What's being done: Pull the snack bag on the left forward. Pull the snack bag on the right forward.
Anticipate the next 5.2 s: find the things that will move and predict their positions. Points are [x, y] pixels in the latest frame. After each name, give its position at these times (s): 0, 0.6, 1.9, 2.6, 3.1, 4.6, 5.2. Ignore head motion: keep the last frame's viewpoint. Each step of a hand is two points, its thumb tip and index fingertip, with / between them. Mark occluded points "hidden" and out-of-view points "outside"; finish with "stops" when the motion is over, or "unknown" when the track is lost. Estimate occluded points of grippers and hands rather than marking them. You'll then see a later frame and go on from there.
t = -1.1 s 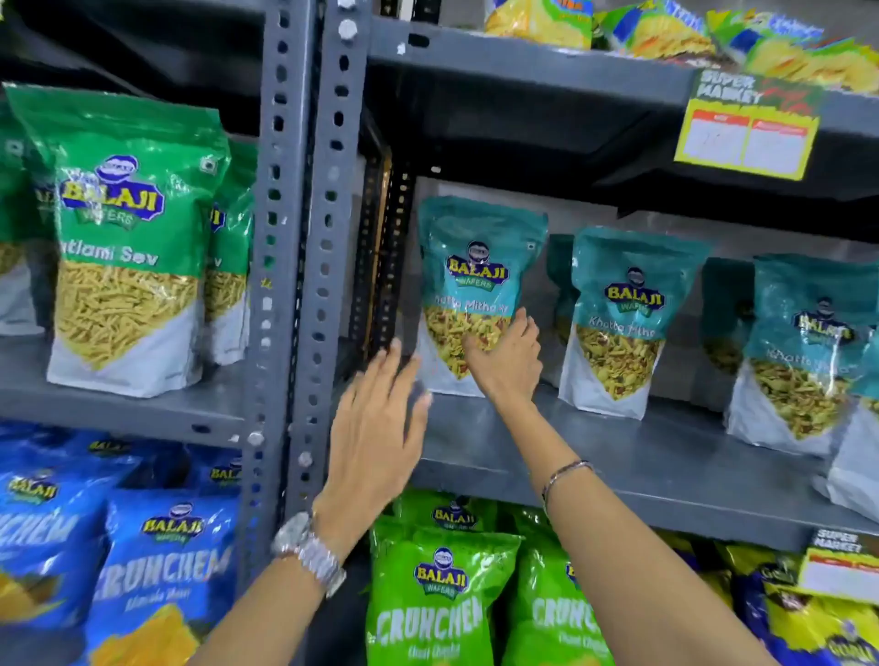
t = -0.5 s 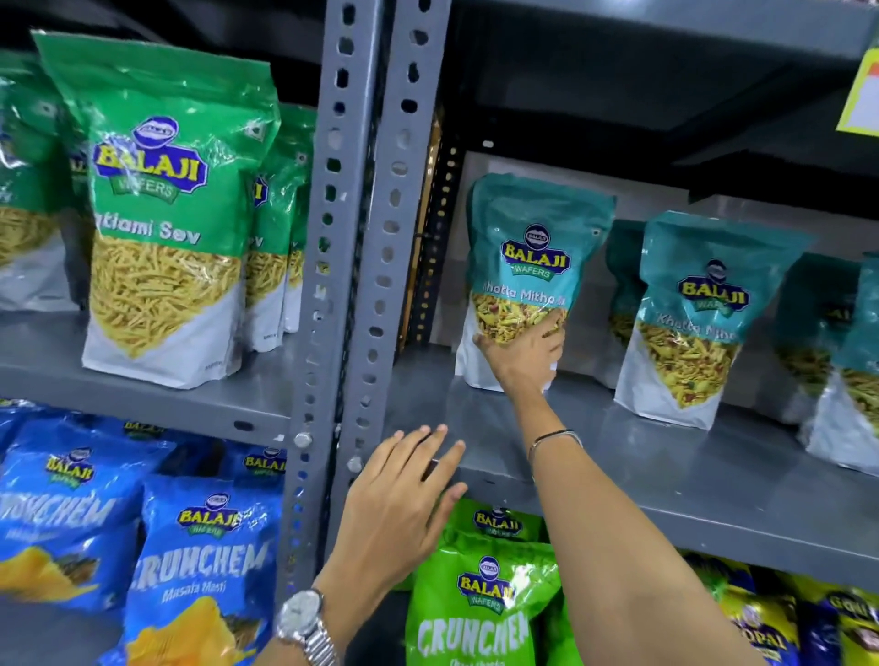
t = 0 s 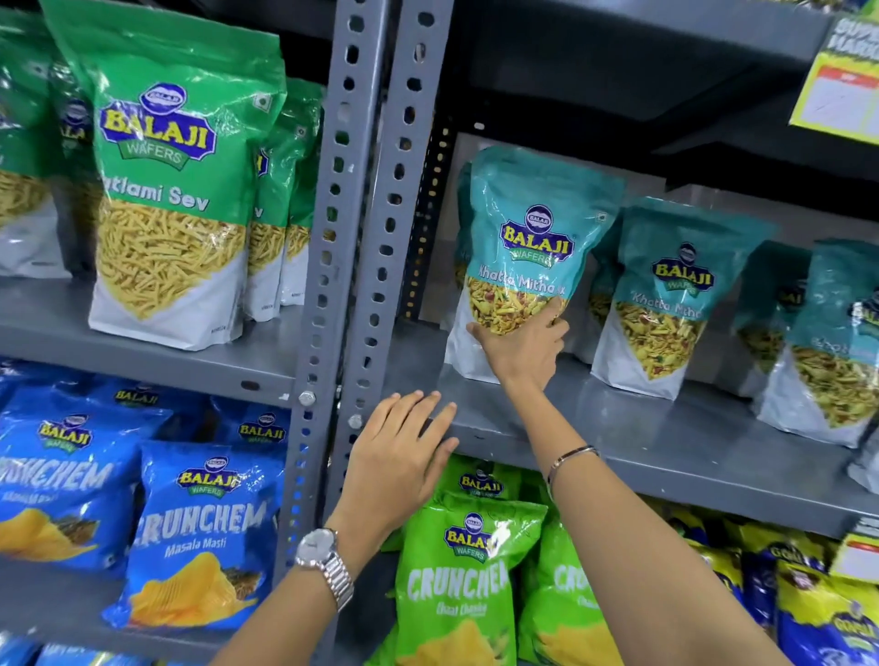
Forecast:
teal Balaji Khatta Mitha snack bag: [526, 265] [552, 278] stops
teal Balaji Khatta Mitha snack bag: [669, 298] [669, 298] [669, 298] [677, 297] [696, 303] [793, 337] [771, 331]
left hand: [449, 431]/[443, 402] [449, 434]/[438, 405] [578, 467]/[574, 426] [640, 471]/[626, 444] [645, 472]/[632, 446] stops
right hand: [469, 323]/[560, 298] [478, 344]/[595, 314] [630, 311]/[703, 313] [619, 342]/[700, 338] [634, 354]/[723, 345] [713, 436]/[840, 385] [693, 424]/[811, 376]

